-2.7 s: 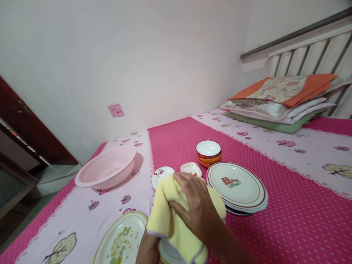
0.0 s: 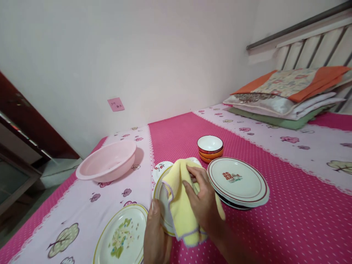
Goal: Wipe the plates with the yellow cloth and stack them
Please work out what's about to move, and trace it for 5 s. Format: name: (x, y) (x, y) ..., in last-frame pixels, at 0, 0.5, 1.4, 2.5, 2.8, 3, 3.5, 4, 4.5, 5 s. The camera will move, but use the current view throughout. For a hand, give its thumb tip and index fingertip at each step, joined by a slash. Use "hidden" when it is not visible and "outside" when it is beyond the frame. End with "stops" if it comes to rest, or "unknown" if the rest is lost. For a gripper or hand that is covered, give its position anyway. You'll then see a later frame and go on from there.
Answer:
yellow cloth: (184, 202) (178, 206) (194, 206) (179, 219) (169, 227) (169, 226) (160, 201) (166, 196) (172, 209) (154, 212)
yellow-rimmed plate with green flowers: (165, 203) (156, 191) (178, 225) (152, 206) (151, 195) (153, 193) (132, 205) (136, 202) (152, 199) (133, 204)
left hand: (158, 197)/(164, 186) (142, 200)/(160, 198) (165, 210)/(163, 199) (140, 205)/(137, 196) (132, 204)/(136, 206) (138, 200)/(141, 201) (140, 202)/(148, 188) (145, 207)/(152, 193) (155, 207)/(163, 195) (130, 209)/(144, 193)
right hand: (187, 180)/(186, 167) (175, 230)/(162, 227) (189, 188)/(180, 170) (172, 191)/(168, 190) (162, 201)/(157, 201) (163, 204)/(160, 195) (167, 213)/(151, 201) (155, 227)/(143, 203) (169, 199)/(164, 177) (164, 238)/(152, 195)

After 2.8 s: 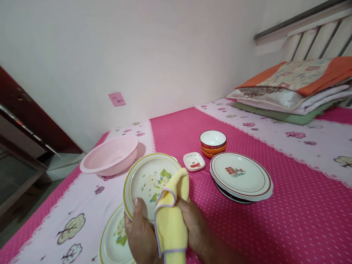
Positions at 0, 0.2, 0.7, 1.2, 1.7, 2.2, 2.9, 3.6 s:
yellow cloth: (172, 219) (172, 218) (162, 193) (169, 189) (174, 201) (157, 204) (176, 203) (185, 223)
yellow-rimmed plate with green flowers: (153, 188) (156, 187) (135, 197) (139, 195) (154, 192) (136, 196) (164, 175) (144, 180)
left hand: (135, 196)/(138, 198) (141, 192)/(143, 194) (143, 194)/(151, 181) (148, 200)/(154, 186) (158, 200)/(165, 189) (133, 201)/(146, 186) (134, 192)/(133, 190) (139, 196)/(136, 202)
right hand: (165, 194)/(160, 194) (166, 196)/(162, 188) (170, 205)/(154, 194) (158, 218)/(146, 195) (172, 192)/(167, 170) (167, 228)/(155, 189) (180, 182)/(177, 184) (187, 206)/(177, 196)

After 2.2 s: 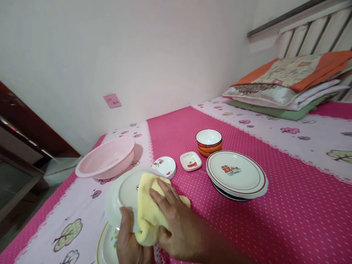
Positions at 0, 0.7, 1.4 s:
yellow cloth: (152, 207) (172, 205) (182, 224)
yellow-rimmed plate with green flowers: (132, 199) (160, 176) (140, 182)
left hand: (129, 205)/(142, 189) (129, 195)/(128, 193) (134, 200)/(132, 205)
right hand: (163, 231)/(150, 191) (175, 184)/(173, 185) (184, 207)/(174, 197)

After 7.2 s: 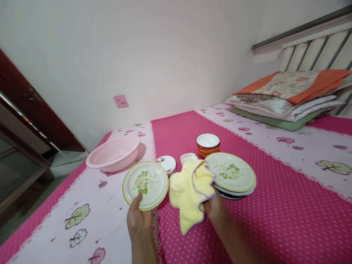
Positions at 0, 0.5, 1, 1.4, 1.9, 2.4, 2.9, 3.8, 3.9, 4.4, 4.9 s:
yellow cloth: hidden (166, 206) (180, 199) (185, 196) (174, 203) (178, 207) (183, 202) (168, 205) (178, 198) (185, 201) (165, 207)
yellow-rimmed plate with green flowers: (145, 185) (151, 186) (157, 186) (163, 187) (173, 172) (177, 232) (167, 213) (153, 180) (156, 185) (165, 204) (149, 184)

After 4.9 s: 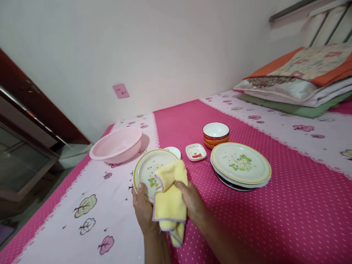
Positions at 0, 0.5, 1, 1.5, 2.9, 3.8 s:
yellow cloth: (171, 199) (183, 190) (183, 178) (177, 205) (195, 196) (168, 201)
yellow-rimmed plate with green flowers: (153, 176) (159, 178) (166, 180) hidden (172, 191) (158, 172)
left hand: (142, 183)/(142, 179) (147, 180)/(146, 175) (156, 177)/(158, 170) unknown
right hand: (173, 182)/(170, 181) (181, 176)/(180, 169) (187, 168)/(187, 160) (180, 198)/(171, 200) (184, 173)/(183, 168) (164, 189)/(161, 184)

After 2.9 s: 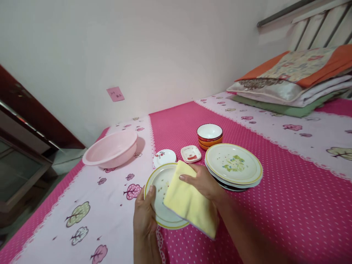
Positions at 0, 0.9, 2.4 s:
yellow cloth: (190, 199) (162, 206) (185, 181)
yellow-rimmed plate with green flowers: (167, 196) (153, 177) (139, 173)
left hand: (156, 185)/(155, 180) (137, 187)/(137, 184) (130, 188)/(128, 182)
right hand: (179, 177)/(178, 172) (158, 194)/(156, 189) (183, 199)/(179, 181)

